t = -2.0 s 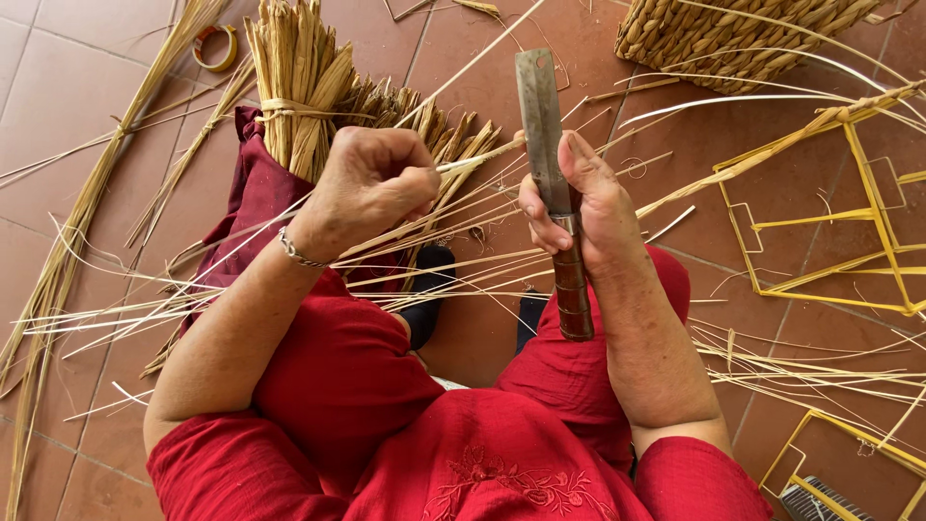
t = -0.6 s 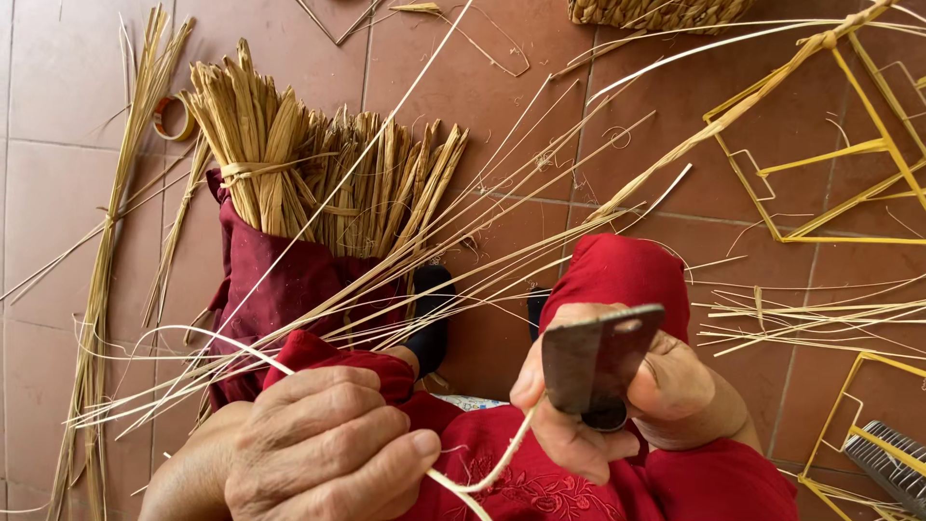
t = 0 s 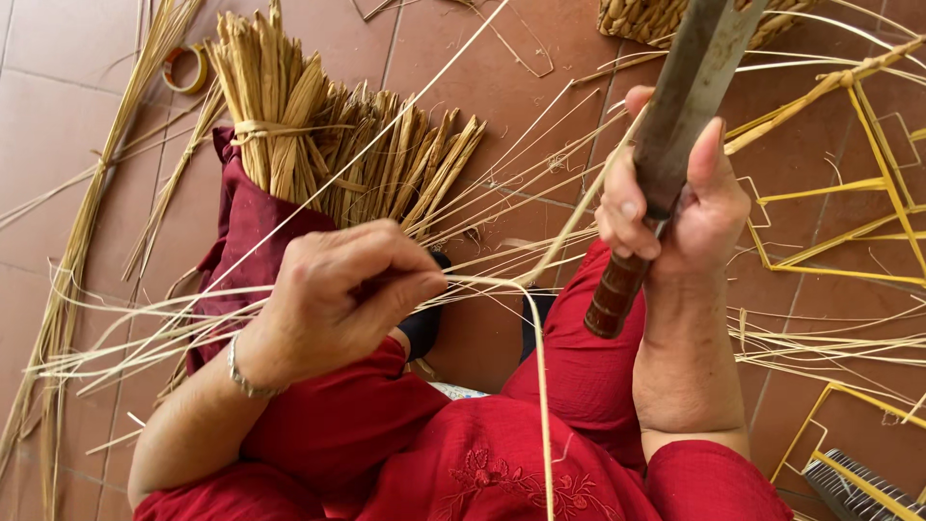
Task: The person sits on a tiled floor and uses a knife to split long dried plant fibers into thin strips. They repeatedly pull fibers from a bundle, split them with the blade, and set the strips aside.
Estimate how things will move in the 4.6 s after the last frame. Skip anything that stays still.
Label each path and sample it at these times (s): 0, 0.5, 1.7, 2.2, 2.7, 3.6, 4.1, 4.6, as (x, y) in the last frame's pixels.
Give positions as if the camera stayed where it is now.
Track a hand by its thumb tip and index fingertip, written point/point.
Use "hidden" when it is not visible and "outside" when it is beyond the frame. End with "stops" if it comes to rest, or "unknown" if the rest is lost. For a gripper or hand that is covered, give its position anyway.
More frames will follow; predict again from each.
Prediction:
wooden-handled knife: (663, 166) (642, 105) (525, 155) (506, 113) (510, 89) (508, 374) (615, 416) (563, 191)
long pale fiber strip: (538, 272) (488, 194) (458, 135) (432, 116) (415, 97) (576, 310) (586, 409) (473, 262)
left hand: (432, 284)/(420, 277) (430, 219)/(422, 210) (416, 158)/(415, 151) (407, 140)/(410, 133) (388, 123)/(392, 119) (425, 418)/(418, 395) (405, 329)/(395, 312) (426, 297)/(418, 276)
right hand: (735, 123)/(637, 104) (694, 29)/(628, 32) (539, 96)/(477, 101) (505, 37)/(462, 54) (517, 9)/(474, 21) (565, 363)/(476, 398) (664, 395)/(555, 444) (608, 132)/(513, 141)

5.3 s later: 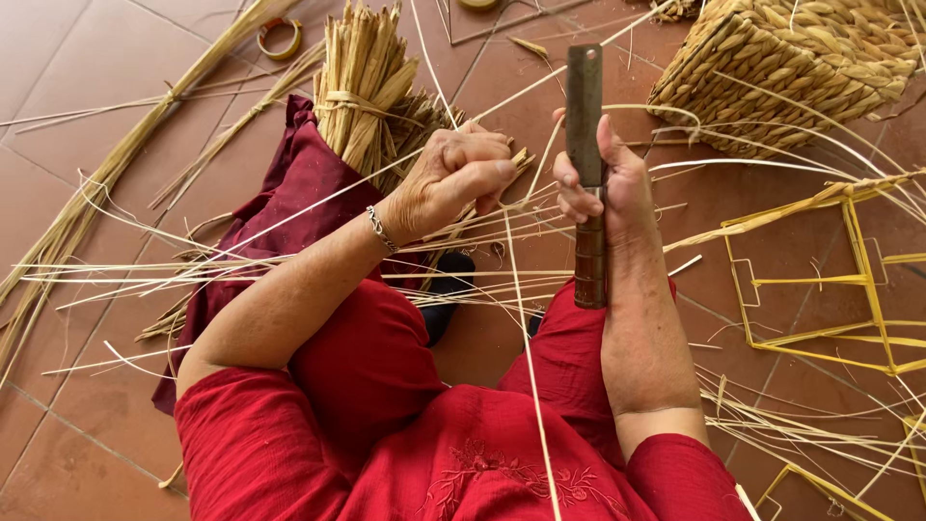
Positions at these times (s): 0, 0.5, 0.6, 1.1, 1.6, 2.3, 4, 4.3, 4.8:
wooden-handled knife: (586, 174) (602, 149) (636, 139) (552, 219) (543, 188) (566, 157) (714, 164) (701, 167) (630, 176)
long pale fiber strip: (528, 195) (526, 146) (534, 133) (517, 160) (501, 139) (512, 106) (653, 154) (652, 150) (558, 105)
left hand: (505, 166)/(475, 197) (482, 145)/(475, 164) (465, 142)/(465, 158) (491, 148)/(488, 156) (475, 125)/(470, 155) (450, 126)/(468, 119) unknown
right hand: (617, 116)/(563, 117) (639, 86)/(592, 81) (686, 90)/(628, 71) (581, 175)/(517, 159) (558, 126)/(512, 131) (590, 99)/(556, 95) (784, 147)/(759, 115) (770, 142)/(736, 112) (680, 135)/(631, 143)

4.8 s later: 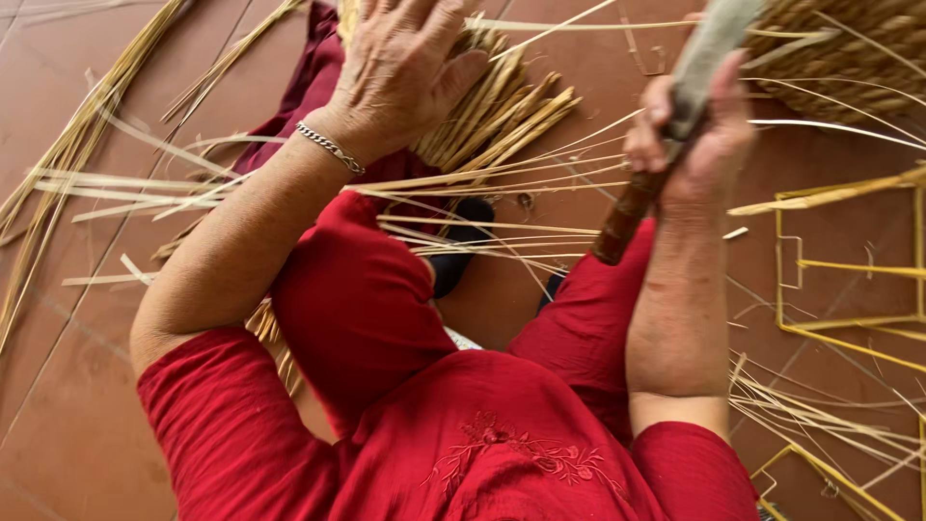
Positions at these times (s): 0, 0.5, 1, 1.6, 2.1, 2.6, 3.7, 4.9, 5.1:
wooden-handled knife: (680, 123) (687, 132) (631, 136) (652, 136) (619, 186) (626, 150) (769, 184) (709, 134) (715, 136)
long pale fiber strip: (608, 26) (614, 53) (686, 59) (604, 73) (597, 86) (597, 94) (591, 27) (639, 67) (634, 71)
left hand: (467, 55)/outside (494, 61)/(498, 57) (511, 125)/(533, 87) (508, 110)/(504, 110) (532, 117)/(537, 88) (539, 111)/(538, 114) (460, 77)/(460, 76) (476, 106)/(476, 108) (470, 103)/(470, 105)
right hand: (754, 74)/(689, 82) (765, 84)/(681, 38) (682, 95)/(621, 55) (702, 95)/(635, 59) (659, 109)/(620, 68) (652, 114)/(626, 74) (876, 119)/(858, 80) (721, 105)/(769, 50) (745, 103)/(790, 47)

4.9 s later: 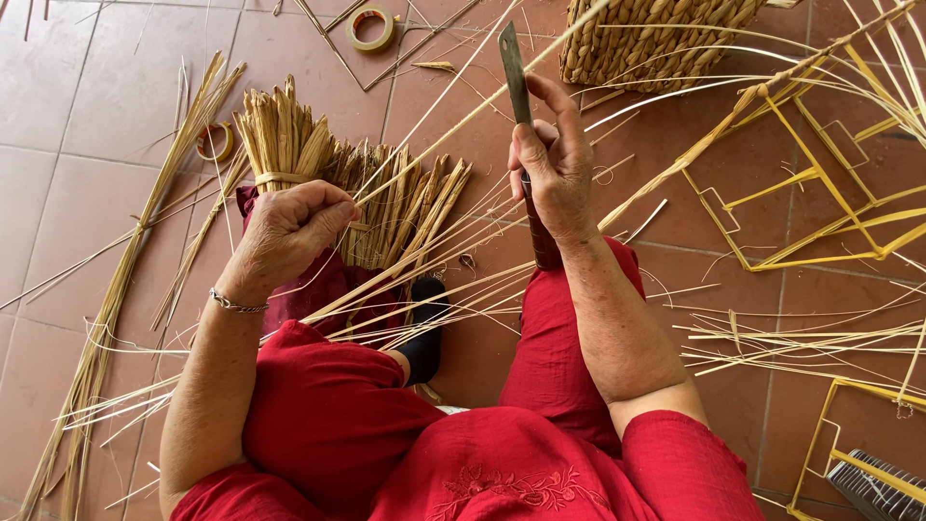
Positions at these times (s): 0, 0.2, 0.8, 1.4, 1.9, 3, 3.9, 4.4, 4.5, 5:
wooden-handled knife: (527, 152) (533, 151) (711, 147) (535, 169) (689, 193) (682, 195) (432, 167) (410, 171) (426, 163) (470, 146)
long pale fiber strip: (449, 133) (448, 137) (910, 15) hidden hidden hidden hidden hidden hidden hidden
long pale fiber strip: (414, 129) (414, 129) (414, 129) (414, 129) (414, 129) (414, 129) (314, 101) (295, 116) (309, 115) (364, 90)
left hand: (351, 210)/(355, 210) (347, 210)/(352, 211) (261, 164)/(257, 168) (410, 206)/(409, 196) (222, 324)/(228, 313) (374, 193)/(359, 168) (337, 148)/(329, 153) (350, 171)/(346, 168) (349, 175)/(345, 171) (323, 194)/(334, 187)
right hand: (519, 130)/(529, 82) (536, 121)/(543, 73) (792, 102)/(813, 74) (556, 117)/(495, 114) (759, 120)/(702, 148) (725, 141)/(685, 146) (420, 131)/(405, 112) (400, 154)/(394, 137) (416, 142)/(410, 128) (461, 123)/(449, 108)

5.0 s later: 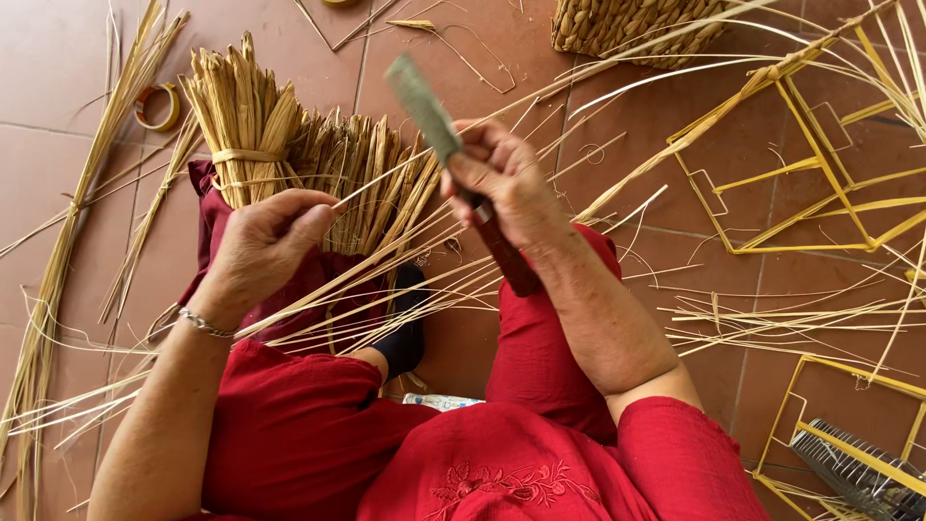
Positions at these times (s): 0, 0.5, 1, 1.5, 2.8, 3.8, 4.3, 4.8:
wooden-handled knife: (463, 177) (429, 195) (502, 159) (415, 207) (487, 177) (533, 153) (513, 170) (452, 202)
long pale fiber strip: (391, 171) (370, 191) (380, 179) (362, 192) (416, 182) (371, 160) (352, 150) (404, 159)
left hand: (324, 214)/(333, 205) (340, 219)/(338, 207) (263, 243)/(262, 234) (319, 226)/(323, 209) (365, 222)/(367, 210) (89, 107)/(82, 92) (331, 166)/(333, 169) (385, 170)/(390, 159)
right hand: (456, 158)/(443, 141) (424, 180)/(414, 165) (504, 134)/(500, 127) (414, 187)/(410, 176) (491, 154)/(487, 146) (541, 101)/(514, 88) (533, 119)/(480, 88) (456, 168)/(412, 145)

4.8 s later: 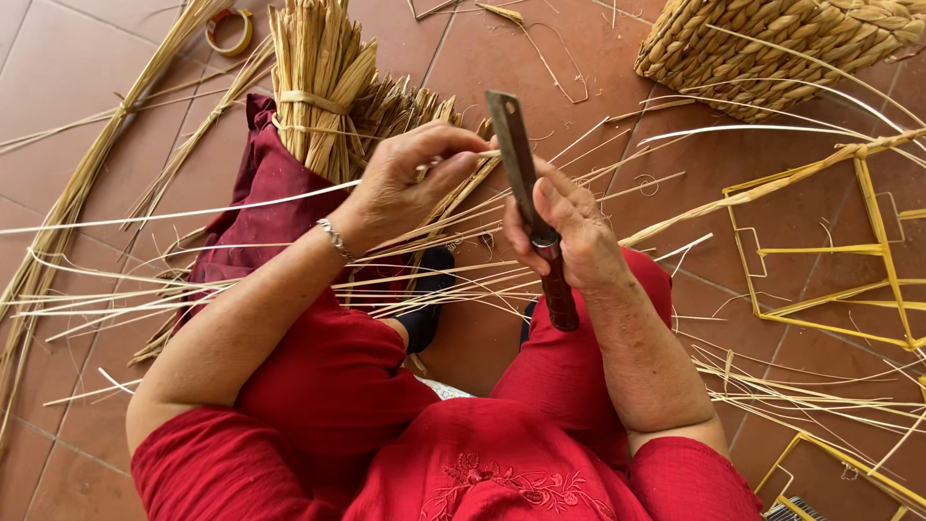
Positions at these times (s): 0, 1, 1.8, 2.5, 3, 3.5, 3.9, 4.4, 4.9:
wooden-handled knife: (532, 211) (549, 225) (548, 232) (543, 232) (533, 229) (553, 227) (547, 224) stops
long pale fiber strip: (485, 153) (365, 183) (365, 184) (365, 183) (363, 182) (361, 180) (364, 181) (368, 192) (352, 204)
left hand: (467, 161)/(474, 150) (498, 178)/(496, 174) (497, 186)/(495, 184) (502, 189)/(493, 189) (502, 189)/(493, 185) (496, 186)/(478, 187) (495, 185)/(480, 186) (498, 189)/(483, 188) (492, 199)/(489, 196)
right hand: (553, 180)/(502, 143) (582, 205)/(516, 162) (580, 216)/(513, 177) (573, 213)/(511, 177) (565, 205)/(514, 188) (584, 195)/(511, 170) (582, 195)/(511, 171) (571, 192)/(512, 176) (580, 197)/(510, 183)

